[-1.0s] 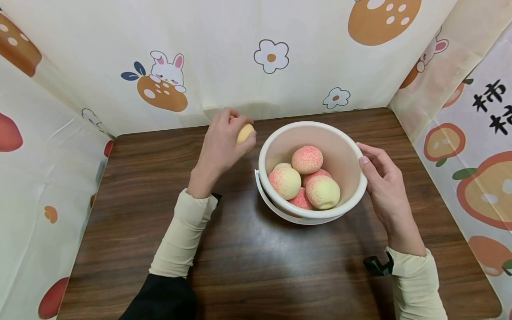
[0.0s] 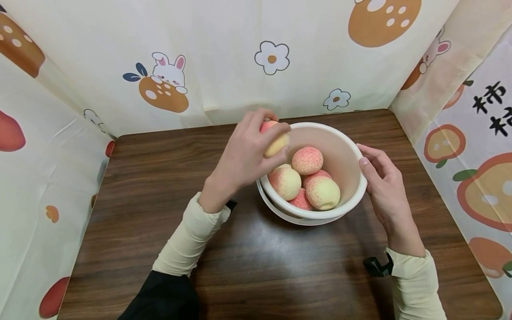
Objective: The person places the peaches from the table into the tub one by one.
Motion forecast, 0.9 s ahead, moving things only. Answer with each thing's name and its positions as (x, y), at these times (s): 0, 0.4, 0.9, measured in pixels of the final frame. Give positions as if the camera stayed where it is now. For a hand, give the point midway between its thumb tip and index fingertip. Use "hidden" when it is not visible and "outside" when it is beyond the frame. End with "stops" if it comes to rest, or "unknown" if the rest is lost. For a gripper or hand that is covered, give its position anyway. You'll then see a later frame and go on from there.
pink and yellow peach: (274, 139) (290, 147) (300, 153)
left hand: (287, 138) (303, 149) (312, 158)

